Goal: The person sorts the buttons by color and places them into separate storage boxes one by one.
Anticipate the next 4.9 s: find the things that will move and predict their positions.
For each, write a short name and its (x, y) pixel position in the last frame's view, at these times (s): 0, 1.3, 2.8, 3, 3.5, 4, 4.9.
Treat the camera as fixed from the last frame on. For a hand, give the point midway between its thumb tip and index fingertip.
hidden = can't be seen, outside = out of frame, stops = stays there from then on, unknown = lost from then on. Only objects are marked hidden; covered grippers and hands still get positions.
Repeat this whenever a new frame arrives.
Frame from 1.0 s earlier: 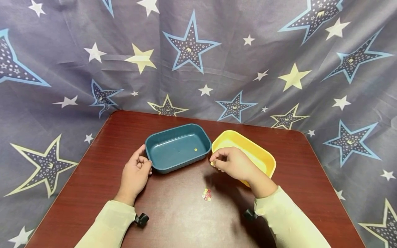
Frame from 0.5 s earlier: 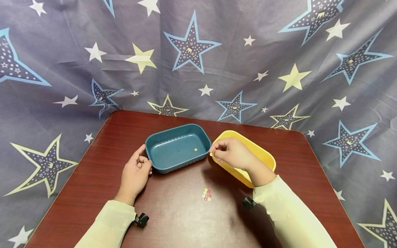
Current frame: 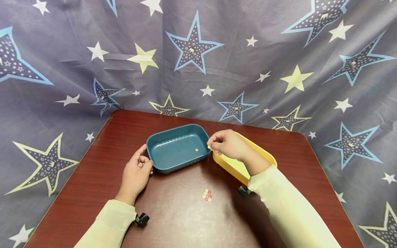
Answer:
right hand: (206, 145) (203, 143) (207, 149) (206, 152) (205, 158) (205, 161) (204, 179)

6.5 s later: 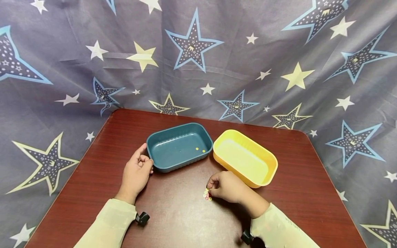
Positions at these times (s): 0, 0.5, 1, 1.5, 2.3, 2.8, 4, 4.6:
small red button: (209, 190) (209, 190) (209, 190) (210, 190) (210, 189) (210, 188) (213, 183) (217, 179)
right hand: (207, 190) (207, 190) (207, 190) (209, 190) (207, 189) (209, 188) (211, 182) (214, 178)

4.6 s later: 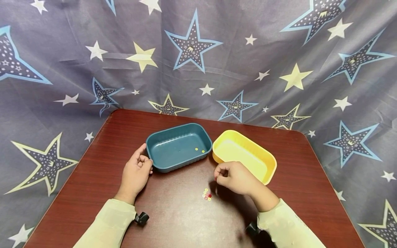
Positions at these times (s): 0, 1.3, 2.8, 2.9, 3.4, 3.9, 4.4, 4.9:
small red button: (216, 178) (221, 167) (234, 155) (234, 156) (230, 162) stops
right hand: (213, 178) (219, 167) (230, 154) stops

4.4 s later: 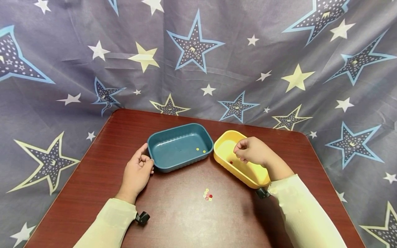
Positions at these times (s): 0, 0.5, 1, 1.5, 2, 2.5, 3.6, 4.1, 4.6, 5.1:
right hand: (232, 153) (231, 154) (227, 162) (221, 174) (217, 185) (211, 194) (208, 195) (208, 195) (208, 195) (211, 197)

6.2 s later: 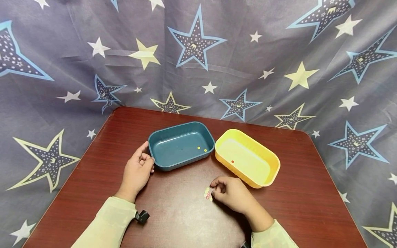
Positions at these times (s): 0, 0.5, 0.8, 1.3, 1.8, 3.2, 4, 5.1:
small red button: (213, 192) (212, 190) (211, 188) (212, 191) (212, 190) (225, 174) (235, 153) (235, 147)
right hand: (209, 190) (210, 190) (208, 188) (210, 192) (211, 191) (221, 173) (231, 152) (231, 146)

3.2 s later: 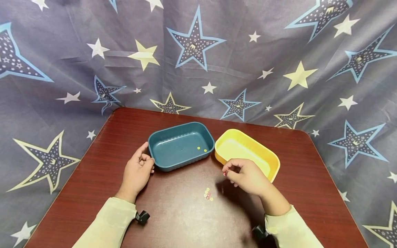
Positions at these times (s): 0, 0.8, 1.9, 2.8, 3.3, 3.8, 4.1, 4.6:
small red button: (225, 174) (234, 153) (234, 147) (228, 153) stops
right hand: (221, 173) (231, 152) (231, 146) (228, 146) (231, 144) (225, 154) (218, 165) (209, 180)

